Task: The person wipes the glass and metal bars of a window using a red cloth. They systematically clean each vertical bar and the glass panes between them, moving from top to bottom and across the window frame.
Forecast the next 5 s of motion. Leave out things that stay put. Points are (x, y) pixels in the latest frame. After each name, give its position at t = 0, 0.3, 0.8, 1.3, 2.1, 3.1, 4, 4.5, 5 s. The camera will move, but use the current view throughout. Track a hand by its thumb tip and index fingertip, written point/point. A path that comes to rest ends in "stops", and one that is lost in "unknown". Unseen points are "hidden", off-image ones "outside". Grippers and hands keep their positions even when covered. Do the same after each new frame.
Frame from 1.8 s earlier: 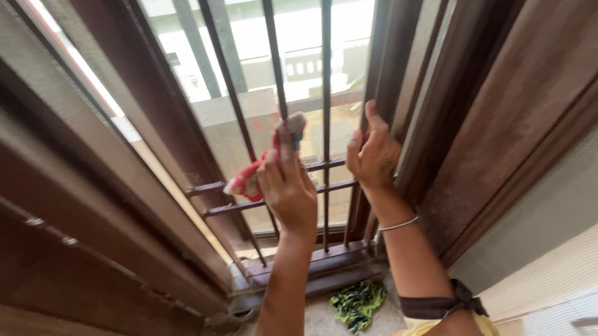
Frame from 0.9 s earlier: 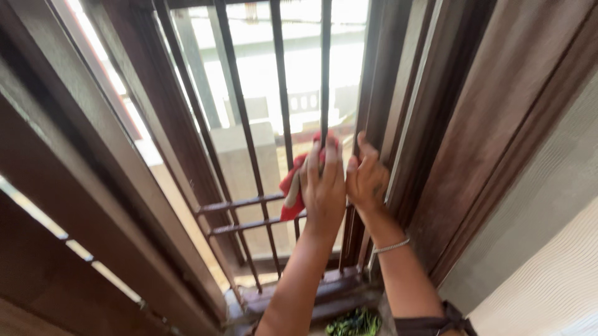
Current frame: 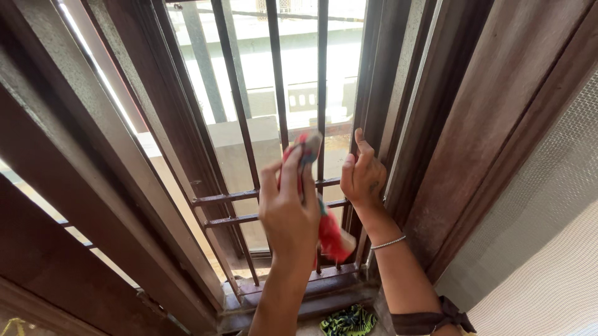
red patterned cloth: (313, 191) (320, 162) (327, 159) (292, 198) (209, 144) (242, 133) (275, 207) (296, 137) (297, 165)
left hand: (307, 172)/(297, 155) (322, 178)/(309, 158) (371, 159)/(374, 134) (308, 210)/(312, 198) (228, 149)/(194, 131) (260, 134)/(240, 111) (282, 221)/(268, 200) (304, 122)/(271, 99) (305, 170)/(280, 151)
right hand: (353, 155)/(360, 136) (350, 151)/(357, 135) (446, 152)/(407, 130) (354, 148)/(367, 125) (339, 144)/(361, 124) (343, 141)/(360, 122) (340, 145)/(360, 120) (343, 147)/(366, 124) (346, 151)/(366, 127)

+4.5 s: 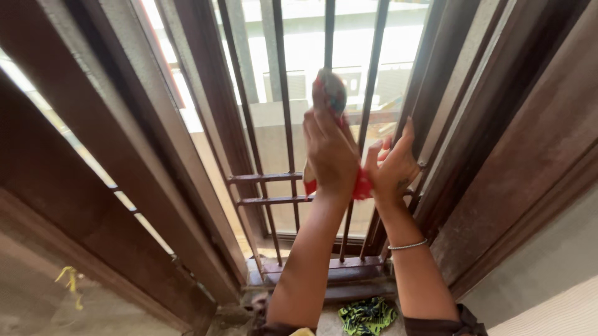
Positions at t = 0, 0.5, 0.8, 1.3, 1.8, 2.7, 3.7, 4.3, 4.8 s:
red patterned cloth: (335, 126) (331, 154) (339, 194) (344, 153) (343, 211) (349, 184) (269, 215) (247, 106) (255, 161)
left hand: (344, 110)/(313, 84) (338, 161)/(314, 139) (343, 213)/(329, 182) (369, 128)/(355, 110) (368, 204)/(360, 180) (385, 187)/(387, 160) (258, 219)/(249, 196) (263, 108)/(238, 104) (265, 171)/(243, 162)
right hand: (381, 140)/(409, 118) (384, 145)/(410, 121) (384, 143)/(408, 122) (403, 138)/(410, 117) (403, 138)/(403, 113) (392, 128)/(410, 107) (389, 124)/(385, 139) (390, 128)/(400, 127) (387, 131)/(400, 129)

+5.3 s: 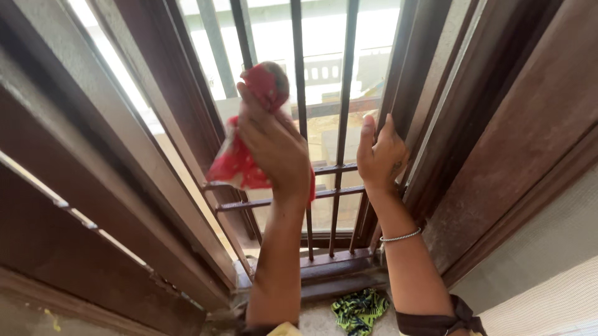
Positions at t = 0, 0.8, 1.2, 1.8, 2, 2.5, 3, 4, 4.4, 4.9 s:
red patterned cloth: (252, 131) (262, 160) (295, 149) (311, 155) (304, 170) (354, 145) (333, 187) (378, 113) (368, 132) (368, 103)
left hand: (279, 106)/(238, 85) (278, 164)/(265, 161) (314, 153)/(280, 128) (320, 148)/(300, 134) (314, 179)/(295, 155) (358, 139)/(332, 122) (341, 198)/(337, 169) (321, 233)/(305, 210) (318, 241)/(315, 227) (319, 261)/(320, 248)
right hand: (368, 119)/(386, 114) (364, 120)/(380, 121) (369, 119)/(383, 116) (369, 120)/(388, 116) (370, 122)/(386, 117) (383, 116)/(385, 114) (383, 135)/(386, 119) (378, 97)/(387, 93) (368, 138)/(377, 127) (345, 118)/(357, 103)

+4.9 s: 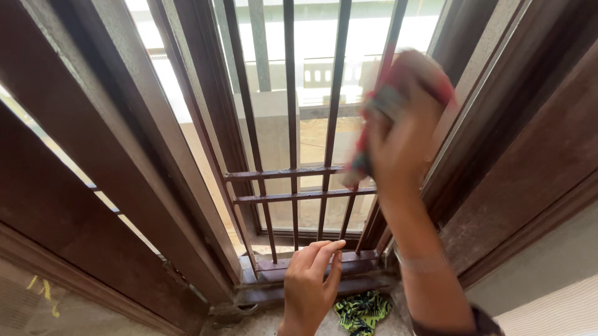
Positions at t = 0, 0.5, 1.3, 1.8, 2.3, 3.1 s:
red patterned cloth: (397, 103) (368, 130) (303, 157) (330, 139) (326, 158) (287, 123)
left hand: (338, 255)/(340, 242) (342, 265)/(343, 255) (310, 175)/(291, 163) (344, 145)/(326, 130) (330, 171)/(319, 148) (298, 130)/(280, 114)
right hand: (374, 116)/(386, 102) (363, 114)/(370, 118) (393, 135)/(397, 121) (360, 118)/(413, 85) (359, 120)/(414, 88) (355, 125)/(407, 98)

